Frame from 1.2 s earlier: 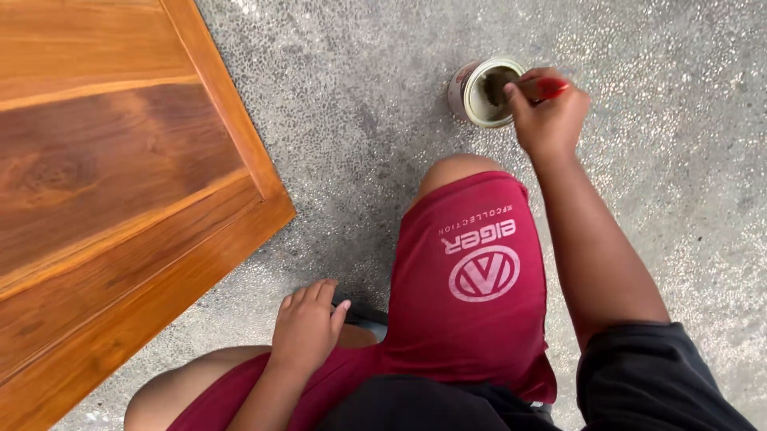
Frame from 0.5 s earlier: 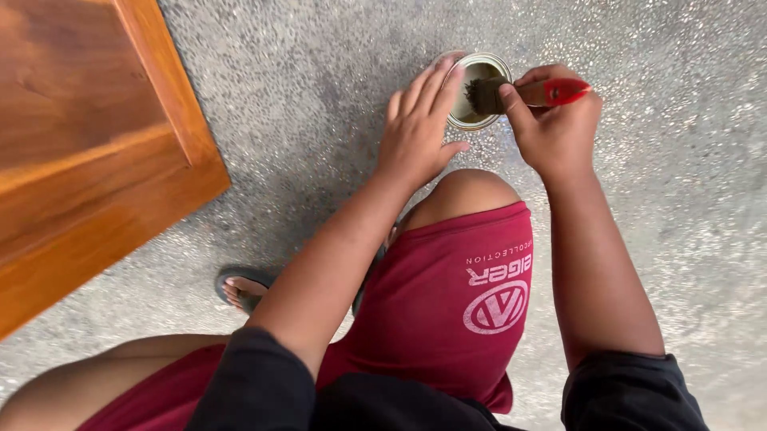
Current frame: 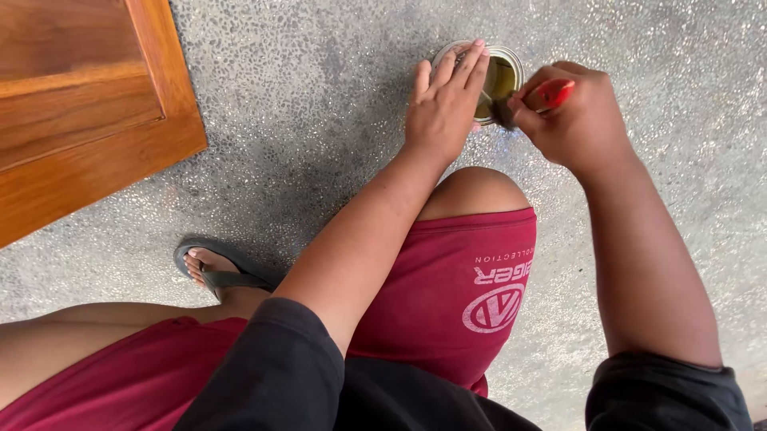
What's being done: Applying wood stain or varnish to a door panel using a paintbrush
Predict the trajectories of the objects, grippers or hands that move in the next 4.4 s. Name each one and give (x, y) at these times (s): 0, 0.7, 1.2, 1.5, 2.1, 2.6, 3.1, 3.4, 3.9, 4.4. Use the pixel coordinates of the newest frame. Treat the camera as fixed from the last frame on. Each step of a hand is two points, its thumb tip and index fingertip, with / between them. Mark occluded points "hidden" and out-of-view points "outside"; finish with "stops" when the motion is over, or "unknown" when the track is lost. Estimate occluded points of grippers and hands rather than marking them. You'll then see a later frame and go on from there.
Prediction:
paintbrush with red-tipped handle: (533, 102) (544, 105) (567, 68) (537, 68) (504, 91) (513, 68) (492, 72) (507, 75) (517, 63) (504, 71)
left hand: (471, 119)/(480, 47) (470, 119)/(475, 46) (466, 113)/(472, 45) (467, 113)/(470, 42) (464, 109)/(466, 41) (455, 92)/(466, 43) (456, 80)/(459, 39) stops
right hand: (516, 106)/(525, 100) (529, 109)/(538, 107) (530, 86)/(548, 50) (502, 77)/(513, 67) (479, 91)/(486, 84) (492, 72)/(498, 69) (474, 76)/(479, 72) (490, 75)/(502, 82) (495, 66)/(503, 71) (477, 76)/(485, 75)

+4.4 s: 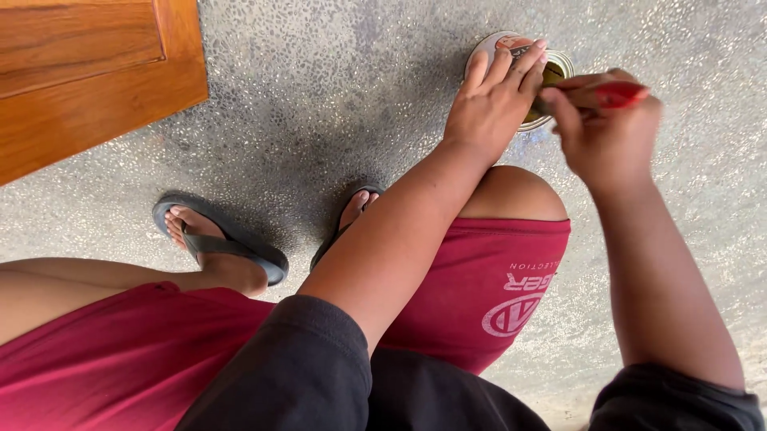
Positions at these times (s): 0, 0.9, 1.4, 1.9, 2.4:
paintbrush with red-tipped handle: (584, 98) (570, 122) (591, 111) (689, 139) hidden
left hand: (510, 96)/(532, 52) (509, 101)/(530, 61) (494, 106)/(544, 57) (481, 180)/(523, 82) outside
right hand: (553, 95)/(561, 96) (545, 122)/(550, 115) (569, 123)/(590, 116) (707, 171)/(706, 124) unknown

